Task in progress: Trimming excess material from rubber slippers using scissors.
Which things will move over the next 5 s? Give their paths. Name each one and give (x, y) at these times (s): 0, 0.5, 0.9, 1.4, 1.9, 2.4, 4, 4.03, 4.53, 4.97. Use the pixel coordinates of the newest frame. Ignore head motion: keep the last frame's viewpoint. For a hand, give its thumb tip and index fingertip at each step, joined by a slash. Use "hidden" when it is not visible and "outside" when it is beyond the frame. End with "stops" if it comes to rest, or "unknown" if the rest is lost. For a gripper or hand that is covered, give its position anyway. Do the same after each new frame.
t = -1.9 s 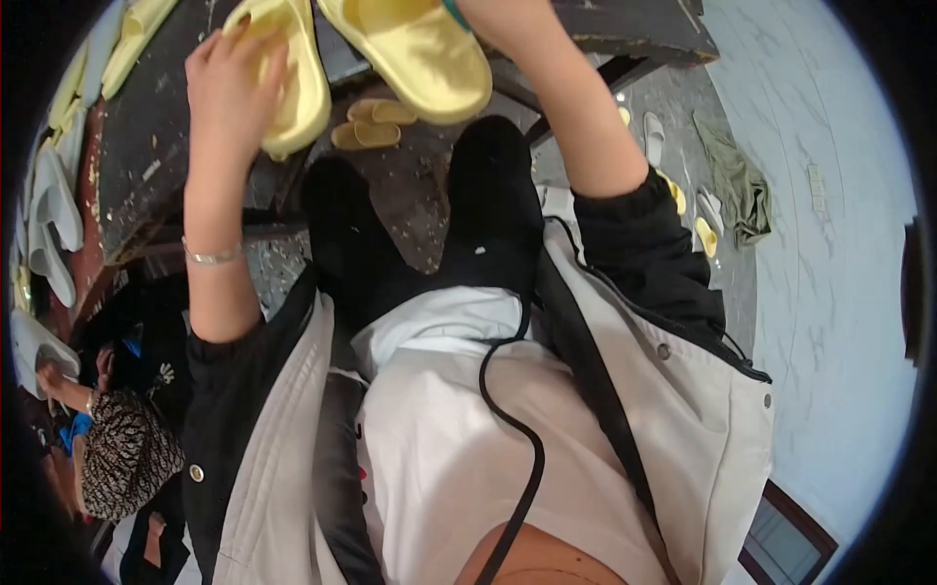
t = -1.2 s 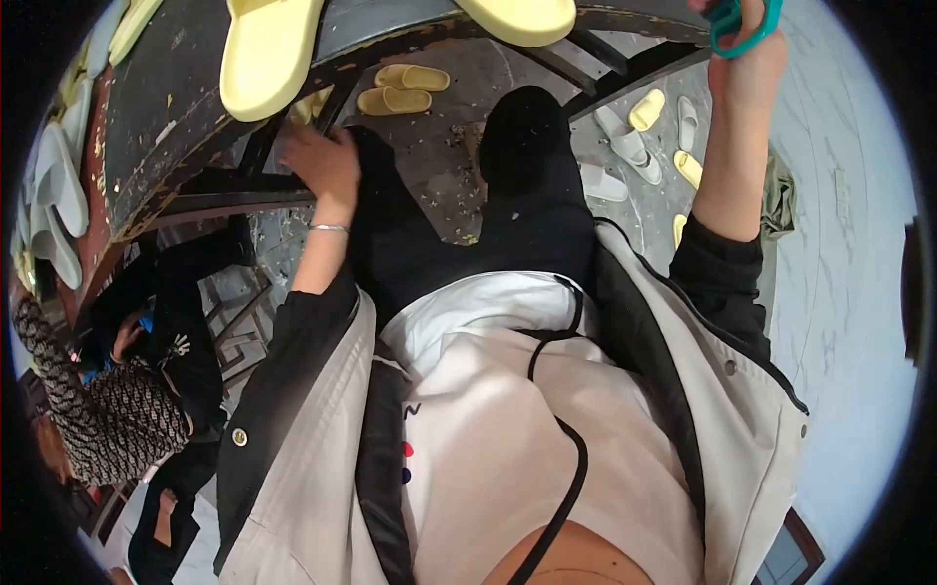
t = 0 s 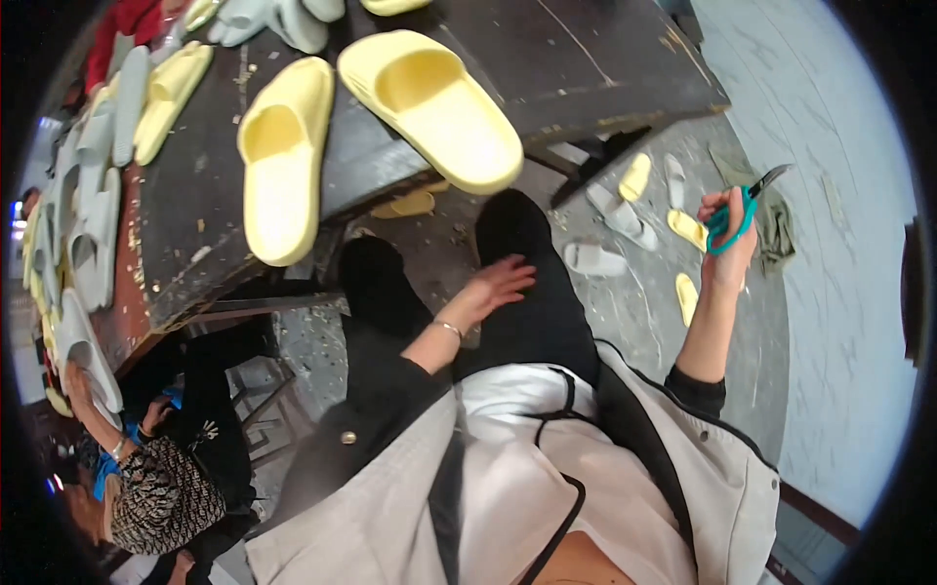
teal-handled scissors: (739, 209) (491, 123) (450, 201) (496, 125) (450, 173) (454, 180) (439, 70) (440, 72) (520, 87) (444, 183)
yellow rubber slipper: (284, 158) (276, 138) (271, 120) (304, 132) (297, 146) (301, 149) (316, 150) (315, 151) (314, 145) (308, 145)
yellow rubber slipper: (429, 108) (394, 106) (372, 121) (407, 201) (405, 210) (402, 222) (404, 233) (404, 234) (403, 210) (408, 219)
left hand: (507, 261)/(524, 261) (311, 157)/(275, 155) (318, 108)/(296, 85) (359, 194)/(330, 156) (357, 208)/(323, 170) (354, 217)/(319, 174) (348, 207)/(330, 163) (355, 206)/(337, 166) (352, 198)/(337, 158) (351, 210)/(332, 176)
right hand: (735, 184)/(715, 189) (457, 154)/(499, 143) (413, 215)/(450, 191) (457, 154)/(506, 122) (462, 228)/(514, 143) (462, 239)/(518, 172) (380, 125)/(438, 85) (382, 123)/(444, 84) (474, 144)/(546, 84) (459, 247)/(498, 167)

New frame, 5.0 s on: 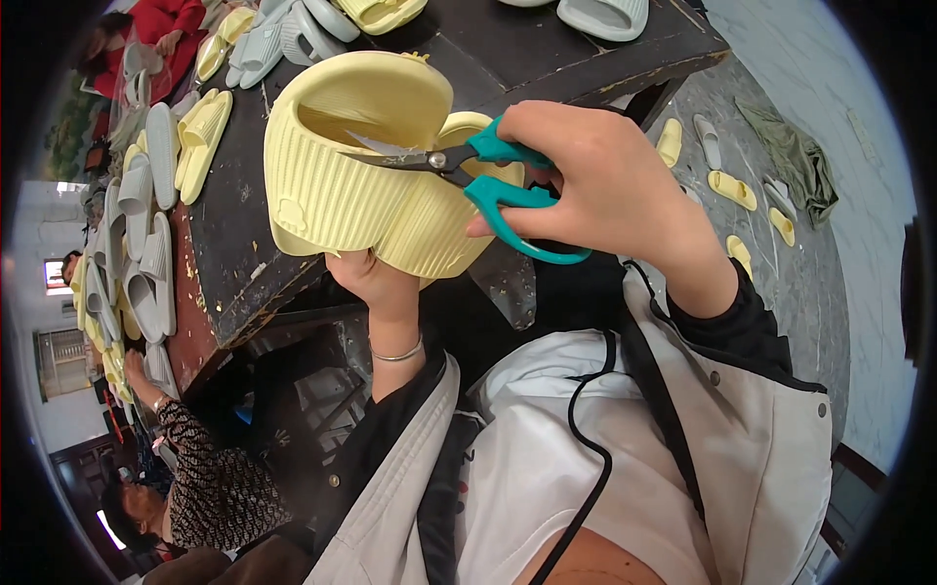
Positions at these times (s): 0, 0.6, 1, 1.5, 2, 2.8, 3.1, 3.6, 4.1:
teal-handled scissors: (466, 165) (472, 162) (543, 98) (499, 125) (495, 120) (490, 118) (520, 77) (529, 106) (535, 80)
yellow rubber slipper: (348, 154) (352, 153) (343, 163) (344, 180) (341, 180) (342, 182) (339, 178) (319, 155) (354, 139)
yellow rubber slipper: (451, 208) (451, 213) (448, 206) (447, 212) (444, 212) (445, 214) (443, 212) (430, 198) (455, 182)
left hand: (393, 203)/(372, 176) (387, 203)/(370, 172) (391, 203)/(362, 174) (378, 212)/(361, 181) (375, 211)/(353, 179) (376, 214)/(350, 185) (382, 211)/(356, 181) (393, 194)/(344, 163) (410, 154)/(374, 126)
right hand: (488, 220)/(510, 145) (501, 202)/(524, 140) (516, 172)/(567, 94) (508, 192)/(550, 109) (508, 160)/(560, 105) (505, 168)/(552, 101) (509, 129)/(562, 81) (494, 139)/(516, 117) (491, 101)/(499, 89)

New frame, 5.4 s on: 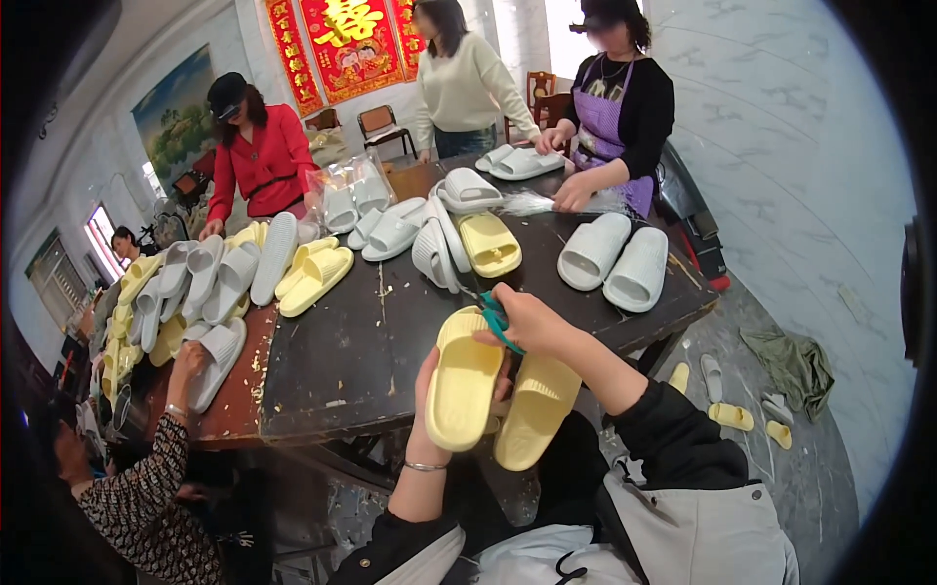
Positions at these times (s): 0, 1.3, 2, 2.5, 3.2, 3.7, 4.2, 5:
teal-handled scissors: (490, 310) (536, 312) (534, 313) (532, 314) (536, 307) (563, 290) (561, 353) (553, 389)
yellow rubber slipper: (463, 377) (471, 364) (477, 367) (488, 372) (488, 371) (482, 365) (441, 357) (418, 345)
yellow rubber slipper: (536, 407) (514, 379) (516, 379) (525, 381) (524, 378) (520, 368) (506, 373) (500, 349)
left hand: (440, 347)/(490, 338) (419, 329)/(479, 315) (421, 333)/(476, 315) (432, 334)/(490, 318) (430, 335)/(492, 321) (421, 341)/(479, 320) (389, 334)/(435, 314) (457, 361)/(436, 341)
right hand: (473, 337)/(499, 305) (554, 328)/(562, 295) unknown

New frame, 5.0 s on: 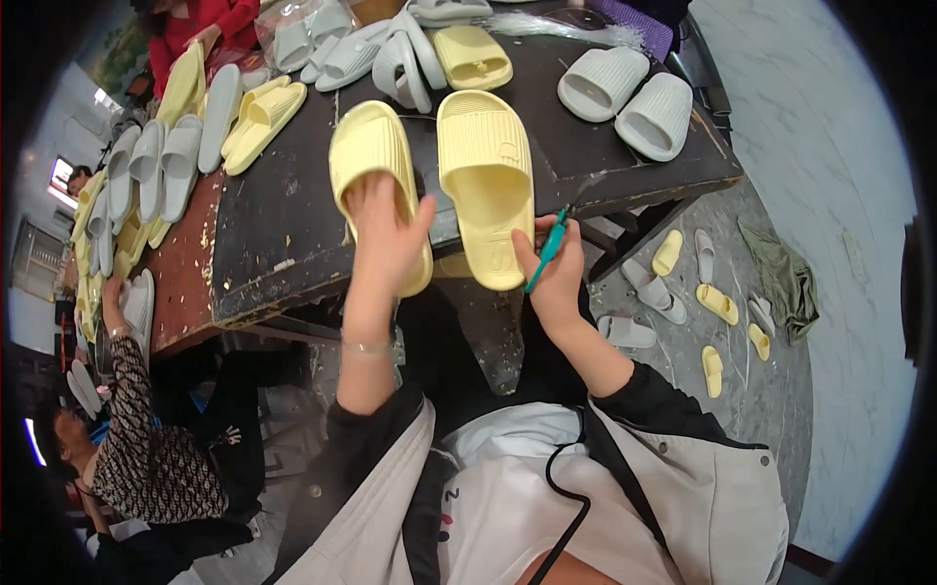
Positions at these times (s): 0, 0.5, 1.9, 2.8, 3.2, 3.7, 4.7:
teal-handled scissors: (552, 241) (552, 252) (640, 259) (681, 311) (699, 269) (660, 215) (592, 181)
yellow rubber slipper: (376, 183) (372, 183) (155, 252) stops
yellow rubber slipper: (486, 186) (484, 174) (187, 232) stops
light grey rubber slipper: (654, 116) (654, 116) (654, 116) (668, 134) (644, 147) (555, 165) (540, 182)
light grey rubber slipper: (602, 82) (602, 82) (602, 82) (601, 115) (605, 213) (566, 244) (595, 275)
left hand: (431, 201)/(404, 175) (457, 232)/(424, 198) (178, 173)/(174, 177) (638, 124)/(652, 98) (629, 156)/(609, 144) (527, 210)/(520, 184) (520, 242)/(521, 172)
right hand: (515, 237)/(536, 231) (493, 262)/(517, 244) (612, 249)/(623, 246) (663, 296)/(674, 297) (691, 250)/(677, 251) (625, 224)/(636, 207) (574, 206)/(594, 180)

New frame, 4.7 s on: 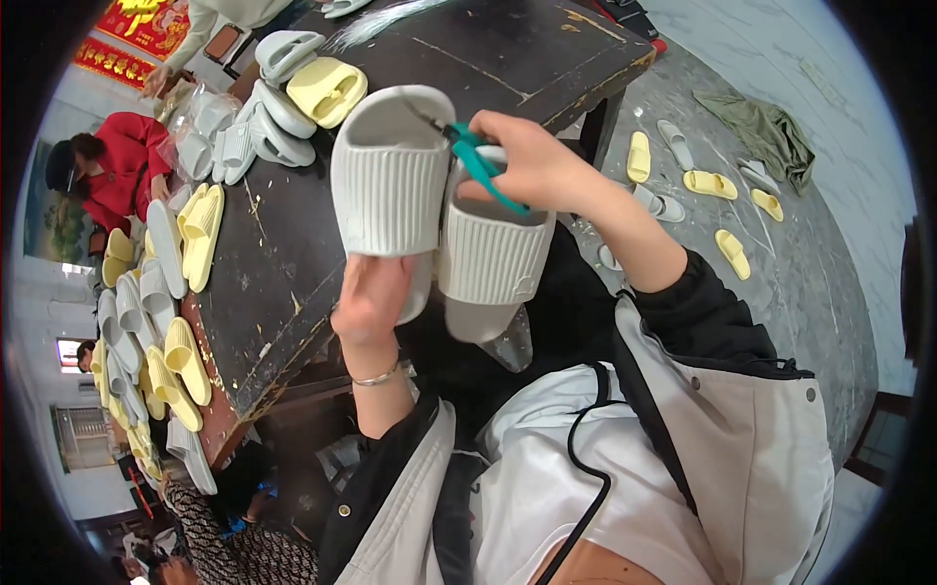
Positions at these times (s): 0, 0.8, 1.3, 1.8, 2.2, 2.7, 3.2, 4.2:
teal-handled scissors: (466, 149) (476, 196) (473, 194) (480, 186) (484, 178) (477, 190) (470, 187) (496, 91)
light grey rubber slipper: (389, 193) (378, 202) (370, 208) (370, 206) (374, 206) (380, 205) (373, 206) (358, 208)
light grey rubber slipper: (493, 249) (486, 253) (482, 257) (499, 257) (499, 251) (497, 253) (488, 242) (469, 218)
right hand: (455, 185)/(472, 145) (504, 242)/(516, 171) (510, 233)/(514, 164) (539, 195)/(531, 150) (536, 197)/(536, 137) (513, 229)/(525, 150) (518, 219)/(521, 152) (447, 111)/(467, 95)

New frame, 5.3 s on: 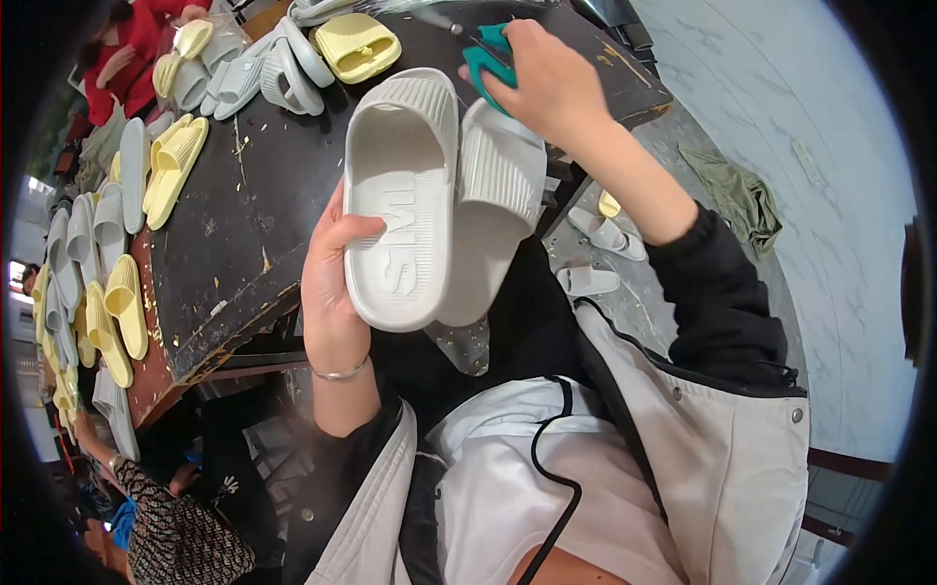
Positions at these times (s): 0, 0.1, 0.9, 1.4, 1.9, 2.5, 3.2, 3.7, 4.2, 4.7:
teal-handled scissors: (486, 53) (475, 87) (479, 92) (486, 88) (564, 57) (517, 207) (536, 216) (521, 224) (427, 230) (547, 210)
light grey rubber slipper: (401, 199) (397, 201) (411, 199) (413, 203) (407, 191) (369, 183) (342, 189) (316, 199) (274, 257) (101, 283)
light grey rubber slipper: (493, 208) (495, 200) (499, 187) (500, 187) (497, 173) (458, 182) (456, 166) (437, 177) (368, 236) (132, 270)
left hand: (382, 219)/(396, 159) (380, 228)/(380, 153) (397, 229)/(384, 150) (405, 235)/(381, 154) (402, 243)/(374, 154) (367, 235)/(340, 180) (346, 247)/(310, 211) (321, 264)/(292, 237) (333, 243)/(307, 233) (102, 276)/(95, 275)
right hand: (469, 72)/(505, 48) (483, 106)/(511, 63) (515, 111)/(520, 71) (521, 100)/(528, 70) (523, 82)/(572, 50) (481, 217)/(504, 203) (484, 219)/(514, 199) (466, 238)/(486, 200) (395, 253)/(415, 228) (524, 191)/(525, 190)

